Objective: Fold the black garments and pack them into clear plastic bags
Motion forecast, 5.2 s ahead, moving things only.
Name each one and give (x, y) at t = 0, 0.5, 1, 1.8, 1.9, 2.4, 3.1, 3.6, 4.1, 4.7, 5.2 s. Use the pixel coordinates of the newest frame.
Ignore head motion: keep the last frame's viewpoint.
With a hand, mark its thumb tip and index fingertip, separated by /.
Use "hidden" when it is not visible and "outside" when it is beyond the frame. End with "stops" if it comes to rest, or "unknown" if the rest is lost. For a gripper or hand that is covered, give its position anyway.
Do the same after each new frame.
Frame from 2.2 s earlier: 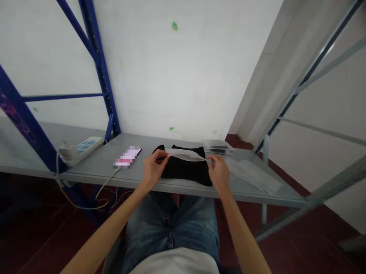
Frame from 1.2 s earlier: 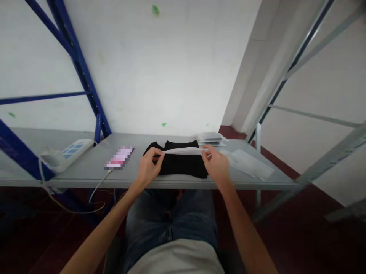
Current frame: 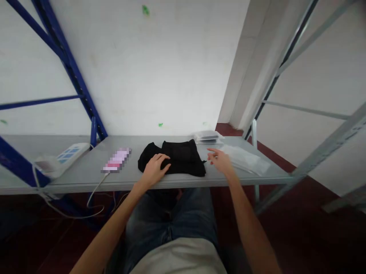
pair of black socks: (182, 153) (184, 153) (176, 157) (169, 158) (169, 157) (174, 160) (176, 163) (174, 160) (173, 160) (177, 154) (180, 151)
left hand: (170, 164)/(171, 160) (180, 153)/(180, 154) (163, 156)/(158, 151) (146, 151)/(135, 142) (145, 152)/(139, 142) (151, 153)/(146, 143) (151, 165)/(153, 162) (151, 156)/(154, 155) (147, 141)/(150, 139) (163, 148)/(164, 149) (164, 137)/(165, 137)
right hand: (210, 154)/(208, 150) (204, 156)/(202, 152) (201, 158)/(199, 155) (191, 156)/(194, 159) (189, 156)/(193, 160) (199, 156)/(202, 157) (209, 167)/(203, 162) (207, 162)/(203, 158) (204, 161)/(201, 157) (202, 151)/(199, 150) (198, 138)/(196, 137)

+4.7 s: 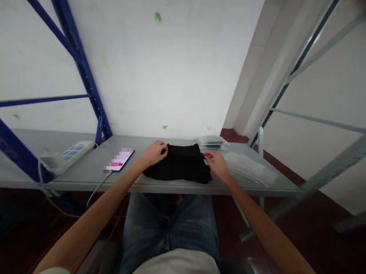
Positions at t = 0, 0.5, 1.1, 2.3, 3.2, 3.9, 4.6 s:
clear plastic bag: (212, 140) (212, 140) (212, 140) (212, 140) (210, 140) (167, 158) (171, 158)
pair of black socks: (181, 158) (183, 154) (181, 158) (180, 158) (171, 171) stops
left hand: (167, 151)/(168, 152) (168, 140)/(169, 140) (177, 155)/(176, 150) (175, 156)/(172, 149) (184, 171)/(184, 161) (163, 163)/(164, 153) (159, 163)/(160, 163)
right hand: (206, 156)/(203, 155) (203, 143)/(200, 141) (188, 153)/(187, 147) (189, 152)/(183, 149) (214, 144)/(211, 140) (178, 161)/(172, 156) (194, 162)/(191, 162)

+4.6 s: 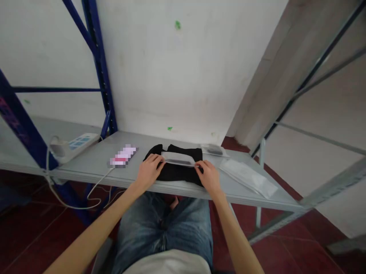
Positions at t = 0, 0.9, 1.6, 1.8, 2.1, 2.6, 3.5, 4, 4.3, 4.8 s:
clear plastic bag: (178, 158) (172, 159) (186, 159) (185, 161) (185, 162) (179, 158) (175, 148) (187, 157) (189, 157) (196, 157)
pair of black socks: (179, 160) (175, 160) (186, 160) (186, 165) (187, 170) (202, 153) (191, 163) stops
left hand: (164, 162)/(165, 162) (180, 171)/(182, 169) (165, 158)/(167, 157) (173, 161)/(174, 160) (175, 168)/(177, 166) (161, 155)/(162, 154) (165, 153)/(162, 154) (180, 168)/(180, 169) (177, 162)/(177, 164) (176, 166)/(178, 165)
right hand: (198, 165)/(195, 165) (184, 170)/(183, 170) (205, 161)/(202, 161) (194, 166)/(191, 165) (190, 173)/(187, 165) (211, 158)/(208, 151) (208, 170)/(198, 163) (183, 168)/(180, 168) (202, 160)/(199, 160) (200, 164)/(197, 156)

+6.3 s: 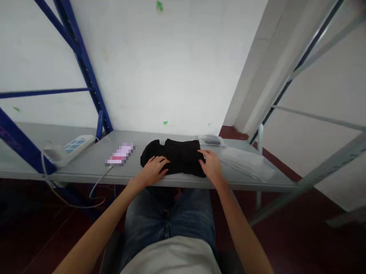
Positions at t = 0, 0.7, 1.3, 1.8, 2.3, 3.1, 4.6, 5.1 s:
pair of black socks: (187, 155) (181, 157) (179, 160) (175, 159) (178, 156) (178, 160) (182, 151) (184, 151)
left hand: (167, 169)/(171, 164) (169, 163)/(170, 155) (165, 160)/(163, 157) (153, 154)/(143, 141) (155, 146)/(148, 136) (154, 165)/(152, 166) (170, 149)/(170, 151) (175, 135)/(175, 135)
right hand: (201, 160)/(198, 150) (190, 157)/(190, 149) (198, 157)/(199, 154) (197, 158)/(198, 157) (204, 157)/(205, 156) (214, 165)/(209, 164) (203, 146)/(201, 146) (199, 141)/(198, 137)

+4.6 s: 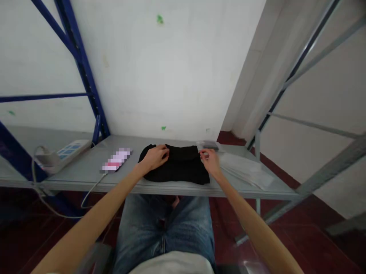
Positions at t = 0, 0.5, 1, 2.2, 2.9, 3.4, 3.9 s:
clear plastic bag: (210, 145) (210, 145) (210, 145) (208, 149) (201, 141) (183, 162) (179, 159)
pair of black socks: (210, 145) (210, 145) (210, 145) (208, 150) (199, 142) (181, 163) (179, 160)
left hand: (168, 156)/(169, 157) (174, 141)/(174, 141) (178, 159)/(176, 152) (179, 161)/(179, 156) (170, 165)/(170, 155) (174, 171)/(175, 170) (165, 160)/(165, 163)
right hand: (202, 153)/(200, 153) (198, 147)/(197, 143) (188, 164)/(188, 157) (205, 150)/(203, 146) (205, 141)/(204, 140) (176, 171)/(176, 170) (194, 162)/(194, 163)

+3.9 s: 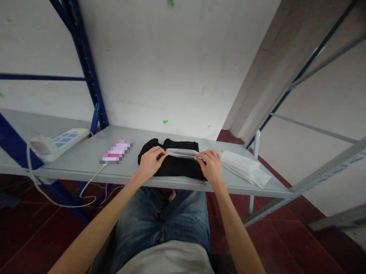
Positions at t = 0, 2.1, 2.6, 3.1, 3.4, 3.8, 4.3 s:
clear plastic bag: (182, 154) (176, 152) (150, 134) (186, 145) (181, 153) (186, 155) (186, 154)
pair of black socks: (183, 155) (234, 141) (181, 158) (188, 166) stops
left hand: (167, 154)/(167, 156) (154, 144)/(151, 147) (148, 140)/(144, 142) (162, 153)/(167, 153) (166, 156)/(169, 148) (177, 161)/(183, 158) (181, 164)/(185, 161)
right hand: (196, 157)/(196, 158) (225, 149)/(224, 147) (196, 159)/(191, 157) (198, 153)/(204, 140) (195, 156)/(192, 154) (191, 160)/(184, 157) (188, 160)/(182, 159)

